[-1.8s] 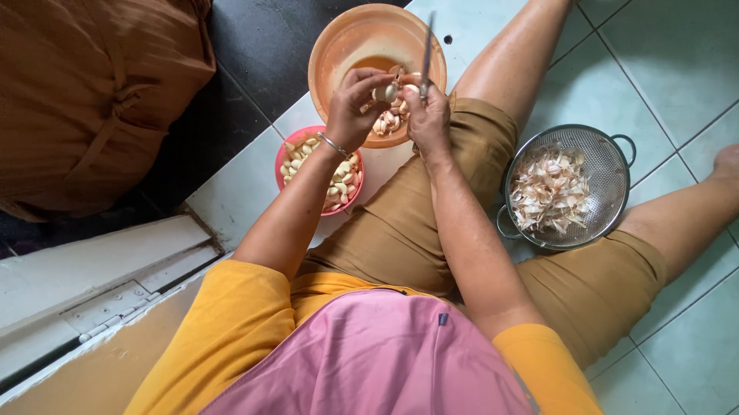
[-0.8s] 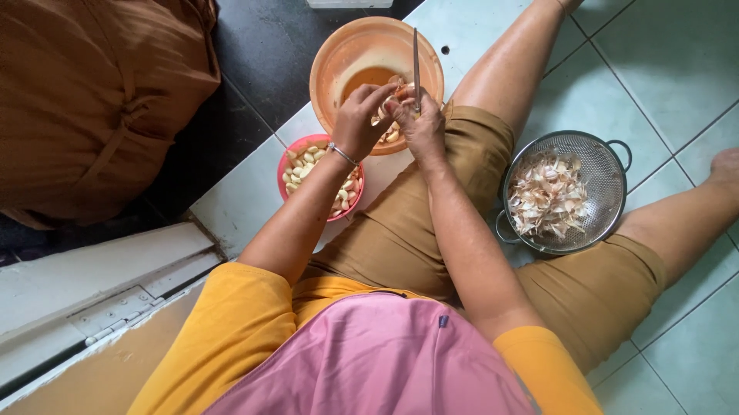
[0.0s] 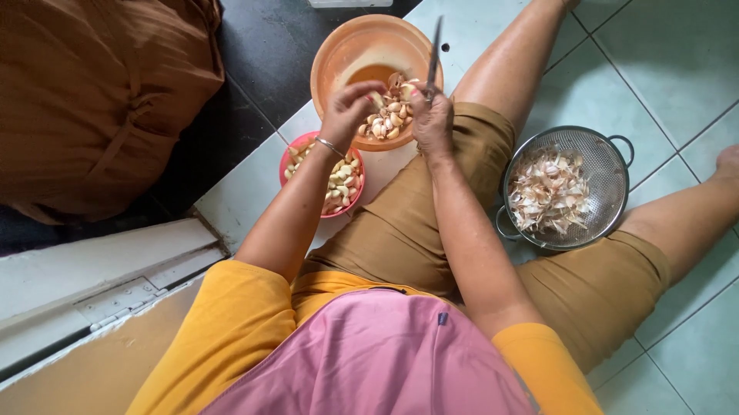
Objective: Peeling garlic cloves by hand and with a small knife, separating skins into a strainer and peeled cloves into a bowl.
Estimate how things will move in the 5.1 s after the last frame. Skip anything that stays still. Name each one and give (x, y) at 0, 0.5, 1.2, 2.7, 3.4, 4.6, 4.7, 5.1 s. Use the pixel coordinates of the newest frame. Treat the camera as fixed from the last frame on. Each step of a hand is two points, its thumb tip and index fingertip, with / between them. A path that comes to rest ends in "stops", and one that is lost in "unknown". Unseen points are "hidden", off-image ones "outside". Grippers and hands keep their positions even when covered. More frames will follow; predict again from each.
small paring knife: (432, 78) (477, 87) hidden (563, 217) (557, 213) (583, 219) (588, 218) (551, 209)
left hand: (371, 102)/(382, 85) (376, 143)/(377, 143) (380, 103)/(375, 105) (553, 215)/(559, 190) (545, 219)/(547, 205) (542, 219)/(550, 205) (542, 208)/(549, 195) (533, 198)/(542, 187)
right hand: (413, 88)/(408, 87) (460, 93)/(452, 82) (534, 233)/(530, 234) (564, 239)/(569, 211) (558, 233)/(562, 212) (599, 222)/(579, 210) (602, 223)/(582, 214) (554, 223)/(567, 205)

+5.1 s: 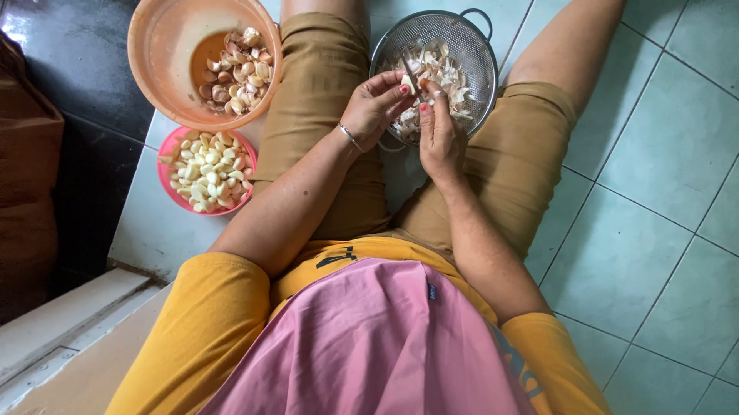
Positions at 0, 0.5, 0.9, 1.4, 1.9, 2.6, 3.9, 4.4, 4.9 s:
small paring knife: (418, 92) (417, 93) (420, 91) (426, 91) (430, 85) (467, 89) hidden hidden (414, 90)
garlic clove: hidden hidden hidden hidden hidden hidden hidden (396, 73) (406, 84)
left hand: (403, 90)/(407, 75) (408, 93)/(406, 81) (412, 97)/(414, 79) (417, 103)/(417, 82) (414, 97)/(418, 63) (401, 92)/(415, 68) (228, 70)/(222, 64) (403, 76)/(402, 57) (409, 83)/(403, 75)
right hand: (426, 105)/(430, 81) (424, 106)/(427, 83) (427, 106)/(422, 88) (432, 103)/(433, 80) (437, 98)/(432, 82) (465, 98)/(467, 80) (445, 101)/(439, 85) (427, 101)/(426, 78) (422, 108)/(422, 82)

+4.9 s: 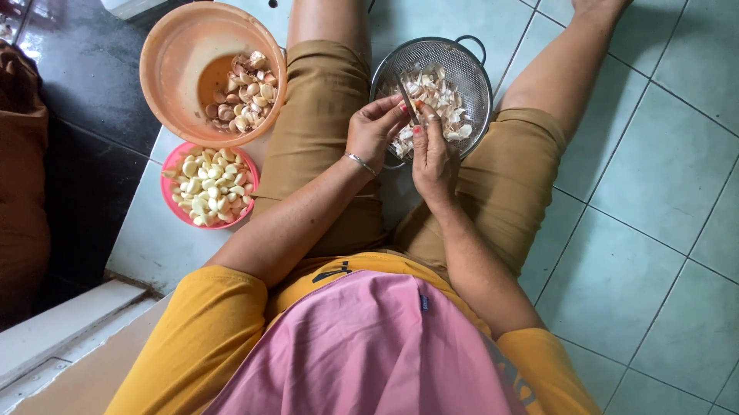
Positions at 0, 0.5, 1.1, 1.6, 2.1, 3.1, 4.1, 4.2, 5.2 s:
small paring knife: (412, 112) (408, 113) (417, 112) (429, 100) (425, 103) (433, 106) (431, 100) (428, 106) (422, 107)
garlic clove: (404, 106) (403, 110) (411, 117) (417, 118) (419, 123) (408, 108) (409, 111) (409, 110) (394, 115)
left hand: (407, 105)/(402, 97) (408, 109)/(403, 101) (417, 122)/(411, 108) (414, 118)/(413, 103) (418, 125)/(416, 115) (412, 117)/(411, 92) (410, 112)/(408, 97) stops
right hand: (420, 128)/(419, 104) (415, 130)/(417, 104) (421, 122)/(417, 107) (439, 109)/(425, 110) (437, 115)/(427, 115) (435, 117)/(428, 102) (441, 118)/(437, 101) (432, 121)/(425, 100) (433, 123)/(426, 107)

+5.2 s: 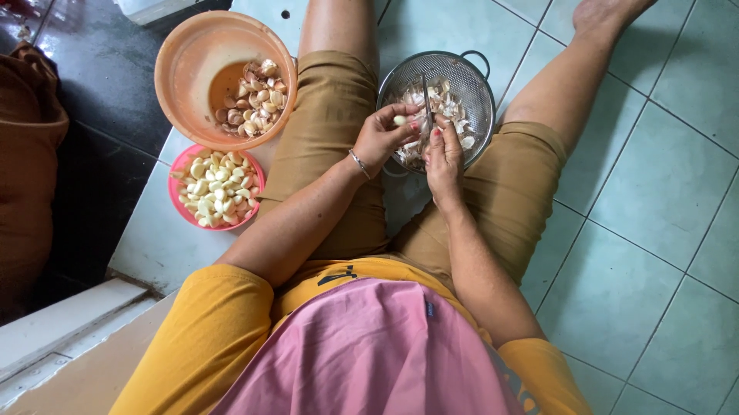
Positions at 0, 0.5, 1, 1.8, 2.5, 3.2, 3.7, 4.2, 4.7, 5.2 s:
small paring knife: (428, 113) (456, 97) (441, 115) (453, 103) (429, 114) (435, 108) (429, 112) (419, 119) (448, 107) (424, 117)
garlic clove: hidden hidden hidden (289, 73) (421, 114) (424, 121) (419, 122) (414, 119) (415, 111) (413, 112)
left hand: (419, 123)/(415, 106) (252, 114)/(258, 97) (198, 116)/(203, 117) (291, 83)/(288, 66) (422, 121)/(419, 108) (424, 130)/(423, 113) (426, 130)/(425, 116) (419, 124)/(416, 109) (416, 118)/(415, 103) (415, 116)/(413, 104)
right hand: (439, 129)/(432, 113) (458, 111)/(460, 96) (435, 135)/(430, 129) (458, 122)/(455, 112) (435, 131)/(435, 105) (447, 115)/(432, 111) (439, 120)/(427, 120) (427, 127)/(428, 105) (452, 121)/(447, 104) (430, 127)/(423, 108)

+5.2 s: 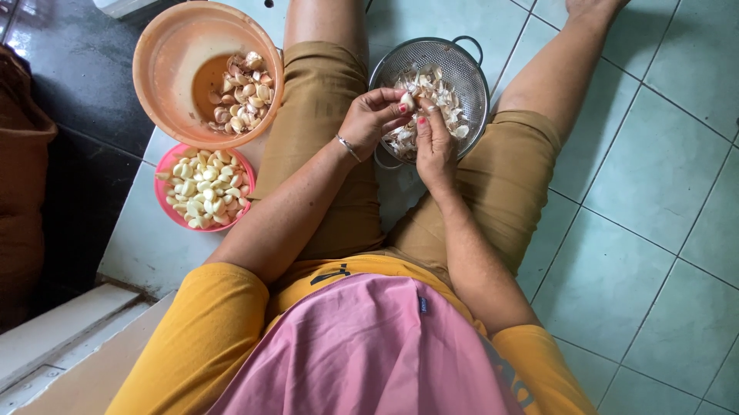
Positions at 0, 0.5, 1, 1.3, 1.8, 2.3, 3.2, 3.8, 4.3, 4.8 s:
left hand: (409, 105)/(406, 93) (415, 106)/(411, 91) (415, 115)/(411, 92) (414, 120)/(410, 104) (413, 121)/(410, 96) (411, 125)/(413, 85) (411, 112)/(405, 96) (409, 113)/(408, 96) (413, 120)/(403, 80) (399, 101)/(401, 90)

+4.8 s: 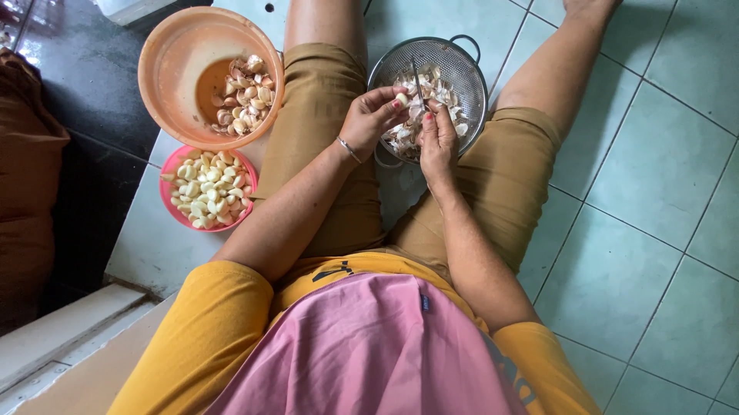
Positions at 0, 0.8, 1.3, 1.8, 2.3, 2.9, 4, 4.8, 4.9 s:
small paring knife: (421, 100) (408, 109) (413, 105) (446, 103) (426, 101) (429, 92) (444, 107) (425, 104) (424, 105)
garlic clove: (401, 99) (397, 104) (404, 104) (409, 103) (384, 91) hidden hidden hidden hidden
garlic clove: hidden hidden hidden hidden hidden hidden (260, 64) (406, 100) (406, 102)
left hand: (399, 101)/(402, 89) (398, 103)/(401, 95) (407, 110)/(408, 93) (411, 111)/(415, 89) (389, 99)/(385, 74) (197, 156)/(186, 142) (263, 78)/(256, 53) (410, 105)/(409, 92) (410, 105)/(409, 94)
right hand: (431, 113)/(420, 98) (416, 123)/(414, 99) (420, 119)/(412, 101) (438, 110)/(443, 98) (420, 106)/(422, 89) (433, 99)/(428, 109) (429, 115)/(440, 107) (428, 117)/(426, 93) (427, 118)/(426, 94)

